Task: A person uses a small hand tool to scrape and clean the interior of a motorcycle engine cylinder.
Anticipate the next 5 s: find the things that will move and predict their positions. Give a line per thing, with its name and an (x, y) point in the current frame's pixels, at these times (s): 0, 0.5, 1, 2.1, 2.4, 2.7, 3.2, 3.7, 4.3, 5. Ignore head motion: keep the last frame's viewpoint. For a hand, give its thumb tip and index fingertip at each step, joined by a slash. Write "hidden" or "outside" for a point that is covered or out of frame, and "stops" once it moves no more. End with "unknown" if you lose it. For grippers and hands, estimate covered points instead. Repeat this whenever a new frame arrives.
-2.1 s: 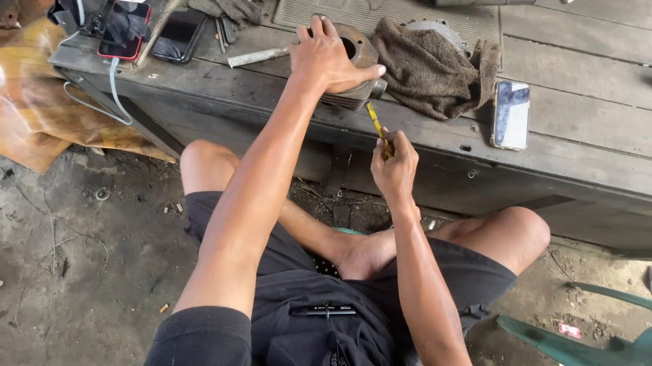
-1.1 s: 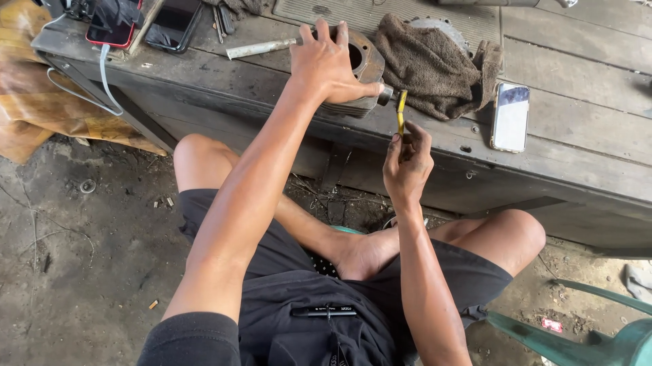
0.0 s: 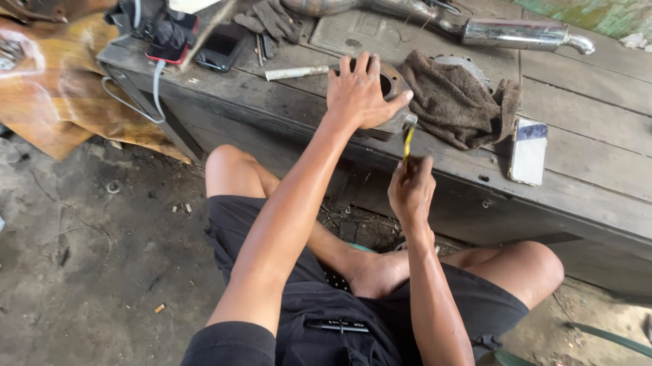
finned metal engine cylinder: (379, 98) (377, 98) (374, 95) (370, 95) (374, 96) (377, 92) (394, 82) (381, 91) stops
small yellow-handled brush: (406, 158) (403, 160) (405, 163) (427, 158) (435, 151) (456, 128) (467, 130) (448, 138) (420, 151) (413, 146)
left hand: (411, 94)/(374, 54) (411, 94)/(374, 54) (402, 99)/(367, 57) (398, 91)/(368, 55) (396, 90)/(369, 56) (400, 90)/(377, 54) (421, 80)/(398, 43) (410, 89)/(386, 55) (411, 91)/(387, 57) (405, 90)/(385, 58)
right hand: (403, 164)/(410, 169) (401, 163)/(408, 165) (405, 163)/(415, 153) (435, 151)/(445, 146) (446, 144)/(453, 142) (462, 128)/(468, 125) (476, 123)/(475, 124) (454, 133)/(455, 132) (419, 146)/(420, 151) (410, 142)/(410, 148)

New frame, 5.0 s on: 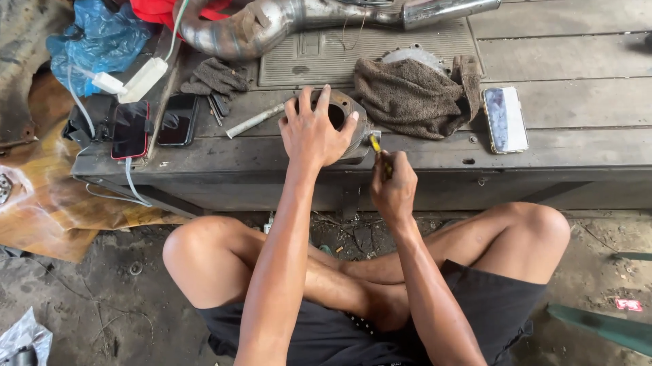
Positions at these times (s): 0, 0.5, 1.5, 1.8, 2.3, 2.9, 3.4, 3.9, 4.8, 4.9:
small yellow-handled brush: (384, 161) (404, 159) (386, 161) (394, 159) (395, 156) (391, 159) (392, 157) (411, 154) (424, 157) (425, 157)
left hand: (354, 117)/(326, 90) (351, 115)/(326, 92) (360, 133)/(332, 94) (362, 135)/(330, 96) (354, 125)/(328, 96) (354, 123)/(327, 94) (359, 159)/(331, 90) (358, 169)/(331, 99) (349, 162)/(349, 90) (348, 163)/(350, 92)
right hand: (380, 157)/(382, 163) (402, 155)/(403, 158) (380, 159)/(384, 164) (389, 156)/(391, 160) (391, 153)/(393, 157) (385, 155)/(387, 160) (387, 155)/(390, 159) (411, 151)/(411, 155) (410, 153)/(413, 148) (410, 152)/(413, 148)

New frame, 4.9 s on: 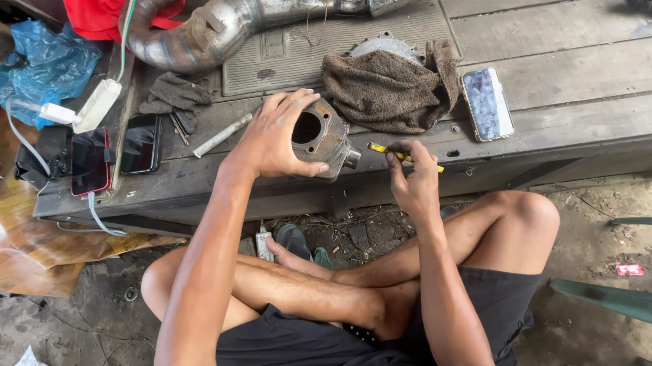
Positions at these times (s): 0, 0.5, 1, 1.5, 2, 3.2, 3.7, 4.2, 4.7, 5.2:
small yellow-handled brush: (404, 158) (399, 151) (376, 163) (376, 164) (385, 165) (374, 170) (374, 170) (375, 169) (373, 171) (368, 173)
left hand: (322, 174)/(316, 97) (335, 160)/(319, 94) (340, 132)/(304, 88) (344, 140)/(303, 88) (338, 124)/(304, 84) (337, 122)/(305, 84) (336, 121)/(305, 85) (331, 122)/(305, 87) (338, 118)/(306, 83) (337, 120)/(306, 85)
right hand: (388, 154)/(390, 149) (385, 152)/(384, 148) (360, 169)/(357, 169) (357, 169)/(355, 169) (368, 168)/(371, 169) (356, 175)/(359, 177) (355, 173)/(357, 174) (355, 172)/(354, 173) (357, 173)/(361, 173) (343, 179)/(348, 180)

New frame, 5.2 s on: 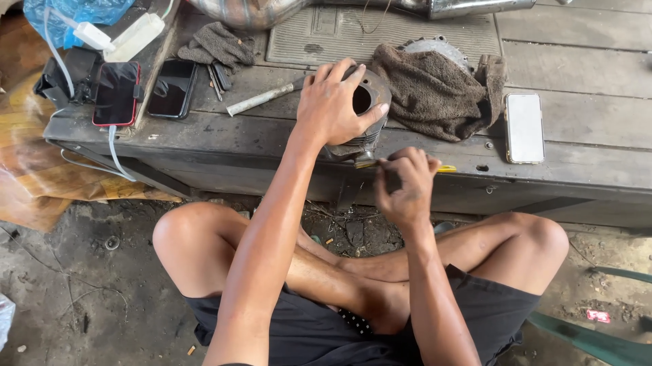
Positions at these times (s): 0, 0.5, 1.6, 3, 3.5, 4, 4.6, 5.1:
small yellow-handled brush: (405, 167) (400, 167) (410, 166) (397, 167) (386, 169) stops
right hand: (379, 167)/(384, 170) (377, 170)/(379, 171) (392, 165)/(395, 166) (377, 169)/(380, 168) stops

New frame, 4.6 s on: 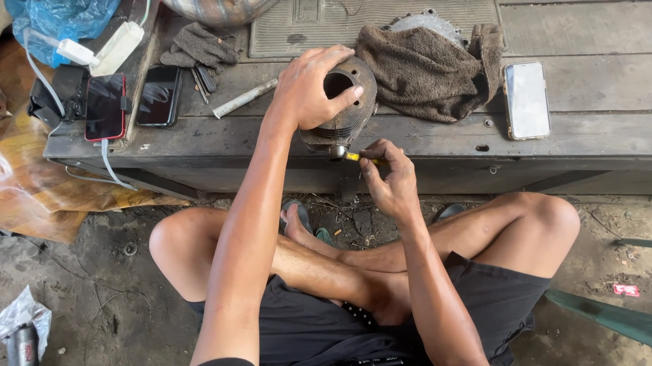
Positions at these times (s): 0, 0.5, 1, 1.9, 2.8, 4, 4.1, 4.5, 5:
small yellow-handled brush: (373, 161) (378, 161) (380, 159) (393, 164) (394, 175) (404, 145) (407, 160) (410, 156) (408, 142)
left hand: (360, 90)/(352, 51) (359, 90)/(351, 52) (359, 89)/(351, 51) (351, 65)/(312, 52) (367, 118)/(320, 54) (374, 107)/(315, 52) (377, 105)/(314, 53) (378, 105)/(320, 51) (378, 104)/(330, 49)
right hand: (364, 160)/(368, 163) (369, 158)/(373, 165) (371, 157)/(373, 161) (375, 161)/(378, 165) (371, 170)/(376, 169) (397, 146)/(398, 147) (385, 157)/(393, 167) (395, 154)/(395, 151) (399, 143)/(400, 142)

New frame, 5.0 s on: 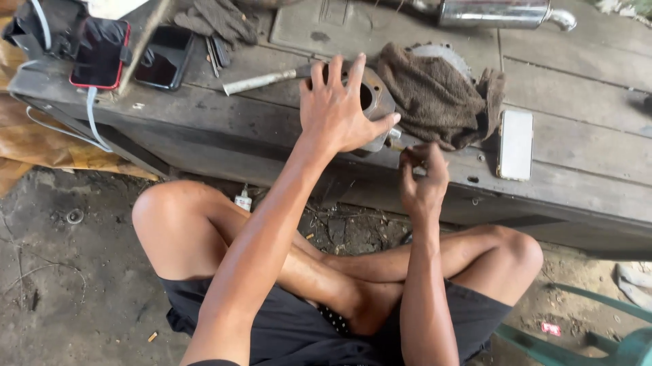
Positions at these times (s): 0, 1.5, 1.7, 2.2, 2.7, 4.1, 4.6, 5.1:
small yellow-handled brush: (417, 159) (423, 165) (436, 158) (423, 143) (442, 147) (436, 103) (436, 114) (433, 136)
left hand: (395, 117)/(360, 55) (381, 85)/(349, 49) (375, 81)/(342, 54) (372, 79)/(343, 56) (365, 77)/(347, 54) (348, 72)/(341, 48) (347, 75)/(340, 49) (337, 86)/(336, 48)
right hand: (407, 159)/(409, 157) (405, 162)/(405, 160) (417, 150)/(418, 148) (397, 147)/(397, 148) (425, 142)/(429, 138) (403, 106)/(406, 111) (400, 117)/(406, 121) (402, 127)/(404, 126)

